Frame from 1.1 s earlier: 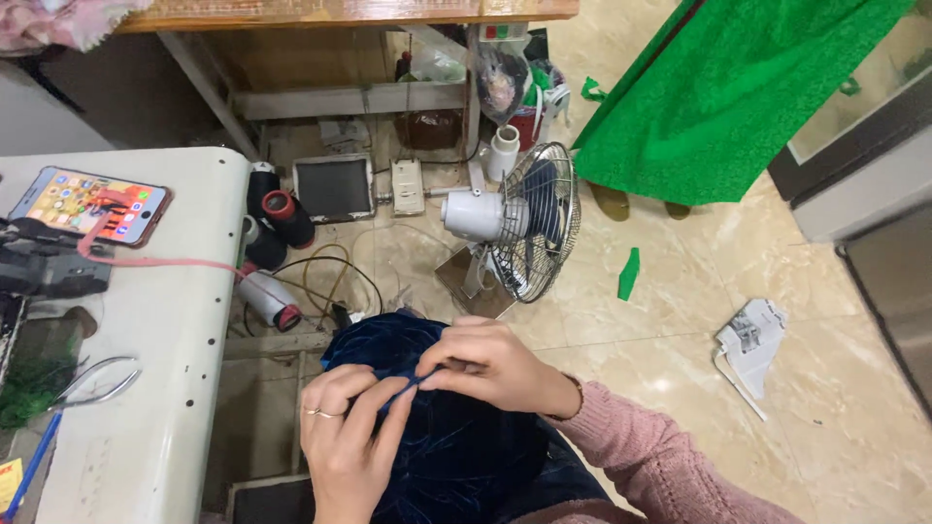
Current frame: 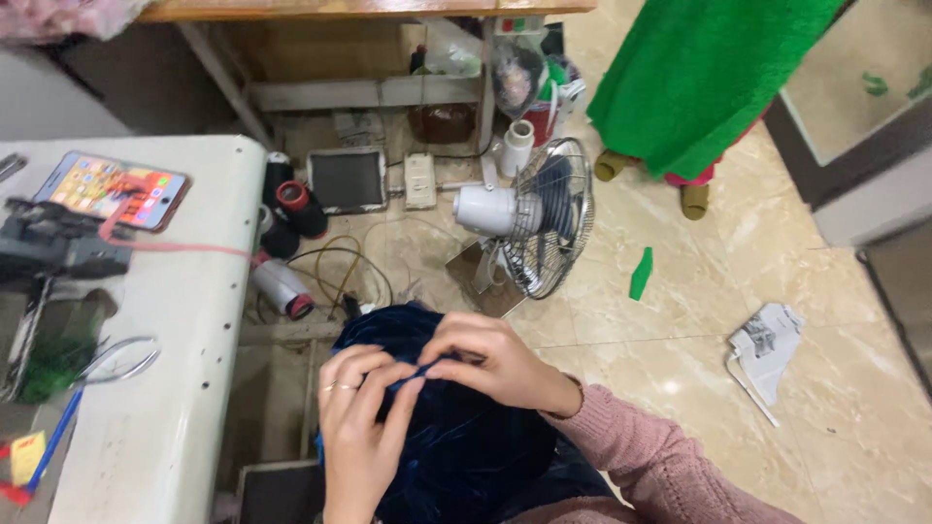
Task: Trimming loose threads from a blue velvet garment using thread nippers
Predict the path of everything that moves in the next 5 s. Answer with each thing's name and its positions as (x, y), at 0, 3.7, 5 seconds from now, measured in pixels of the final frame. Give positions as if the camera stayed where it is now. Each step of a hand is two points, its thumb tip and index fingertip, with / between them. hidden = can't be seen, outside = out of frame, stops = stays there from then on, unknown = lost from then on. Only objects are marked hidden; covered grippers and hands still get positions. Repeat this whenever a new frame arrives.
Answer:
blue velvet garment: (444, 429) (377, 491) hidden
metal thread nippers: (463, 357) (391, 391) hidden
right hand: (428, 372)/(422, 363) (369, 411)/(348, 403) unknown

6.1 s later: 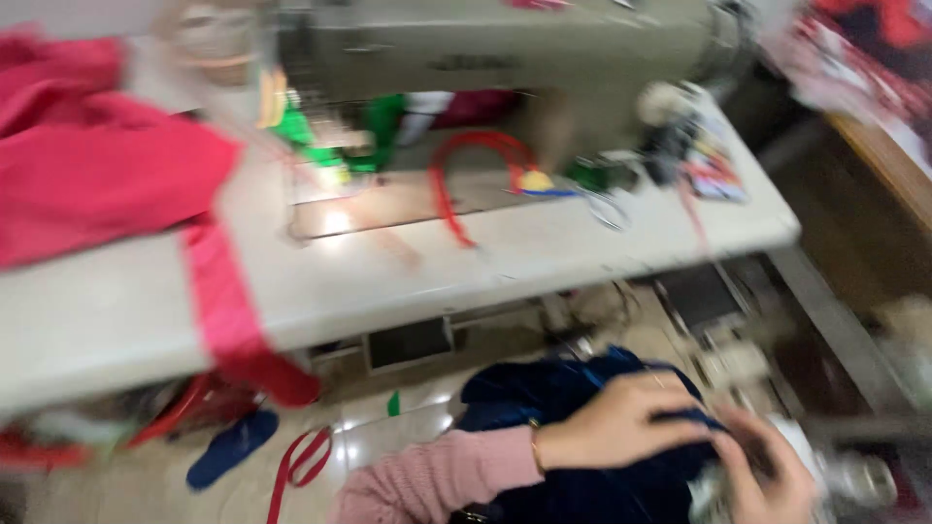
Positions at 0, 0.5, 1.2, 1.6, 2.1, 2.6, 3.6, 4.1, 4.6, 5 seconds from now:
blue velvet garment: (568, 408) (601, 438) (632, 407) (674, 411) (686, 418) (668, 379) (666, 393) (652, 404) (632, 425) (619, 437)
metal thread nippers: hidden (736, 391) hidden hidden (736, 427) (714, 438) (725, 440) (697, 413) (690, 418) (720, 394)
left hand: (702, 433)/(710, 416) (661, 354)/(666, 351) (641, 345)/(639, 355) (651, 374)/(659, 373) (672, 381)/(679, 379) (591, 394)/(593, 375) (650, 369)/(656, 367) (635, 360)/(641, 350) (648, 360)/(641, 378) (662, 357)/(670, 375)
right hand: (719, 435)/(728, 412) (702, 363)/(703, 348) (750, 372)/(739, 383) (725, 398)/(697, 366) (703, 394)/(703, 392) (675, 416)/(678, 399) (688, 414)/(690, 389) (696, 376)/(688, 378) (697, 386)/(679, 372) (714, 398)/(721, 362)

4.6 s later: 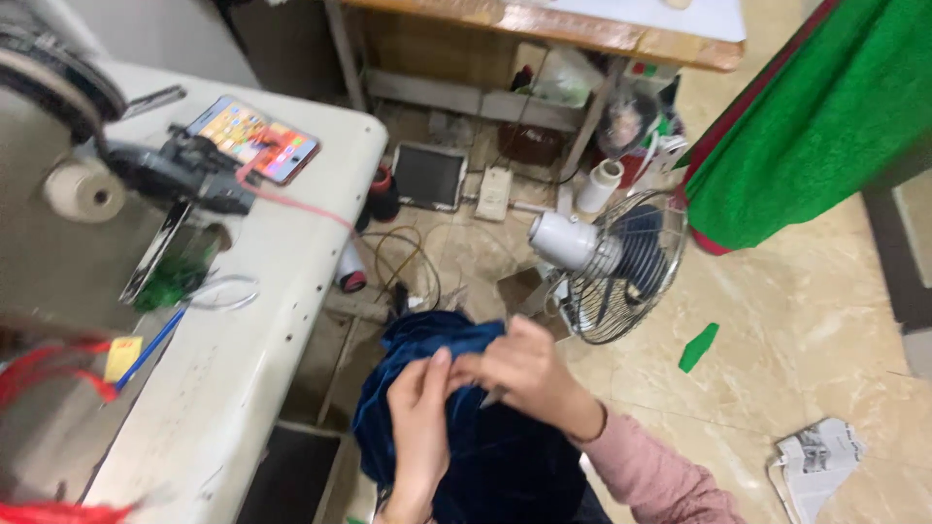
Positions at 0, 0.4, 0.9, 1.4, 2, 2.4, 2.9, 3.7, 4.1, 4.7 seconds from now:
blue velvet garment: (473, 437) (481, 443) (475, 444) (472, 445) (473, 444) (478, 447) (462, 442) (458, 445) (452, 437) (453, 392)
metal thread nippers: (494, 394) (501, 335) (478, 349) (480, 343) (503, 332) (515, 328) (488, 334) (570, 240) (642, 198) hidden
blue velvet strip: hidden hidden hidden hidden hidden hidden hidden (506, 265) (595, 209) hidden
left hand: (444, 354)/(454, 371) (447, 343)/(468, 346) (450, 342)/(465, 341) (451, 343)/(466, 345) (446, 337)/(460, 348) (449, 344)/(458, 351) (400, 339)/(416, 342) (401, 366)/(407, 386) outside (498, 462)/(476, 409)
right hand: (473, 367)/(457, 363) (501, 343)/(480, 308) (484, 363)/(458, 318) (453, 340)/(445, 332) (468, 333)/(474, 331) (479, 325)/(479, 335) (466, 339)/(449, 317) (548, 229)/(544, 236) (621, 191)/(611, 194) (482, 462)/(484, 458)

